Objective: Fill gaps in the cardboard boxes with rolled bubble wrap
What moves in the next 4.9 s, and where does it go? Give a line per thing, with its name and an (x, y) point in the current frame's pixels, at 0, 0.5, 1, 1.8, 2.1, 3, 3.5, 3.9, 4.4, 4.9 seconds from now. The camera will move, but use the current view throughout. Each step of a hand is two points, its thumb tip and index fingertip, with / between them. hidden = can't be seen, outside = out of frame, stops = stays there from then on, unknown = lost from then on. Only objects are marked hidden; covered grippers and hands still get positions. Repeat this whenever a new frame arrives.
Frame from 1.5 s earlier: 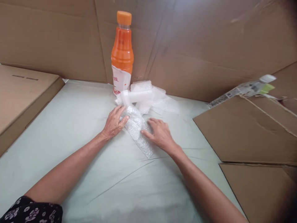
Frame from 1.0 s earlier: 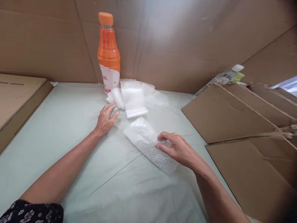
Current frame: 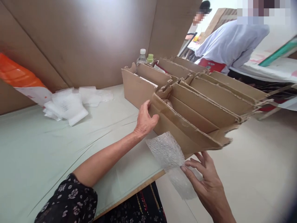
bubble wrap sheet: (172, 162) (140, 180) (72, 129) (87, 131) (85, 129) (81, 171) (85, 167) (83, 167) (80, 166) (62, 167)
cardboard box with red snack packets: (190, 123) (127, 144) (56, 112) (67, 104) (63, 105) (51, 107) stops
left hand: (156, 115)/(152, 100) (82, 178)/(80, 160) (44, 135)/(28, 125) (53, 136)/(52, 137) (51, 135)/(43, 130) (74, 168)/(84, 156) (80, 155)/(82, 143) (80, 156)/(82, 145) (66, 154)/(69, 148) (52, 158)/(62, 141)
right hand: (186, 167)/(185, 167) (148, 176)/(149, 171) (78, 123)/(85, 122) (93, 125)/(94, 126) (89, 124)/(94, 124) (94, 180)/(90, 174) (87, 152)/(82, 145) (90, 158)/(85, 153) (73, 169)/(80, 161) (60, 161)/(67, 155)

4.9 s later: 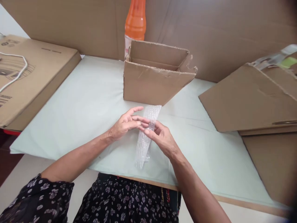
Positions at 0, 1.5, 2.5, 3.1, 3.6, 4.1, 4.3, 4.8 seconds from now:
bubble wrap sheet: (147, 135) (143, 133) (145, 124) (147, 124) (146, 123) (146, 123) (145, 124) (146, 130)
left hand: (143, 123)/(144, 110) (137, 125)/(144, 123) (139, 131)/(145, 123) (141, 137)/(147, 131) (142, 133)/(145, 126) (140, 127)/(143, 122) stops
right hand: (143, 128)/(142, 124) (169, 163)/(157, 156) (155, 136)/(153, 129) (152, 137)/(146, 136) (152, 136)/(148, 133) (150, 137)/(147, 132) (151, 132)/(147, 126) (153, 129)/(147, 127)

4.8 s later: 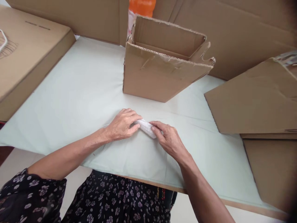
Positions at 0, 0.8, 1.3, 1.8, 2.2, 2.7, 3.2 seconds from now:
bubble wrap sheet: (146, 128) (149, 129) (235, 83) (195, 70) (179, 64) (157, 64) (165, 64)
cardboard box with red snack packets: (162, 60) (162, 60) (171, 60) (169, 61) (166, 65) (166, 65) outside
left hand: (139, 124)/(142, 120) (138, 129)/(146, 128) (142, 64)/(156, 57) (139, 75)/(150, 73) (139, 74)/(150, 73) (139, 76)/(150, 74) (126, 82)/(118, 53)
right hand: (153, 127)/(147, 124) (155, 133)/(154, 124) (261, 93)/(261, 85) (171, 63)/(176, 64) (169, 62)/(177, 60) (166, 62)/(162, 68) (186, 87)/(188, 81)

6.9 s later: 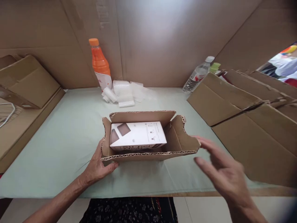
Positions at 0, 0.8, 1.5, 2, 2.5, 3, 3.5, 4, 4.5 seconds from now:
cardboard box with white carton: (146, 138) (120, 105) (118, 104) stops
bubble wrap sheet: (148, 95) (153, 106) (159, 119) (148, 146) (149, 150) (149, 146) (147, 145) (146, 145) (143, 147)
left hand: (118, 160)/(110, 136) (111, 122)/(104, 120) (111, 121)/(105, 117) (121, 165)/(129, 148) (127, 193)/(147, 175) (138, 164)/(142, 153) (139, 172)/(145, 156) (138, 166)/(143, 153) (136, 158)/(139, 148)
right hand: (192, 156)/(189, 141) (152, 110)/(149, 105) (173, 135)/(171, 139) (157, 178)/(153, 167) (156, 191)/(147, 184) (163, 172)/(162, 161) (154, 173)/(148, 169) (151, 172)/(146, 166) (149, 169)/(145, 162)

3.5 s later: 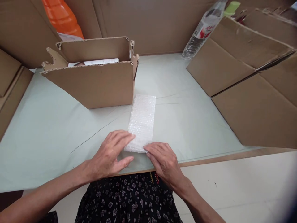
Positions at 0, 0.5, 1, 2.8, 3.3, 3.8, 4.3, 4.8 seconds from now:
cardboard box with white carton: (97, 73) (97, 73) (97, 73) (97, 73) (97, 73) (97, 73) (117, 68) (78, 111)
bubble wrap sheet: (142, 124) (136, 125) (132, 126) hidden (123, 56) (113, 52) (117, 47) (73, 82)
left hand: (131, 152)/(137, 136) (131, 147)/(135, 134) (128, 139)/(131, 128) (107, 121)/(112, 112) (112, 126)/(119, 120) (109, 125)/(115, 120) (100, 97)/(90, 78) (70, 152)/(51, 134)
right hand: (148, 151)/(141, 148) (145, 151)/(139, 145) (143, 148)/(139, 142) unknown

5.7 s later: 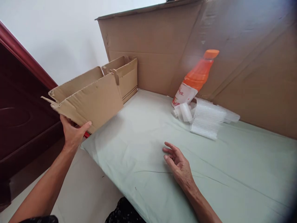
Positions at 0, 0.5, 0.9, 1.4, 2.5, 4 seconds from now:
cardboard box with white carton: (88, 100) (96, 96) (218, 162) stops
cardboard box with printed snack bags: hidden hidden hidden hidden outside (291, 165)
left hand: (93, 121)/(72, 109) (101, 118)/(90, 107) (147, 153)/(149, 143) (193, 170)/(197, 165) (199, 201)/(201, 174) (186, 137)/(190, 135)
right hand: (164, 154)/(164, 143) (163, 158)/(159, 150) (158, 160)/(154, 156) outside outside outside

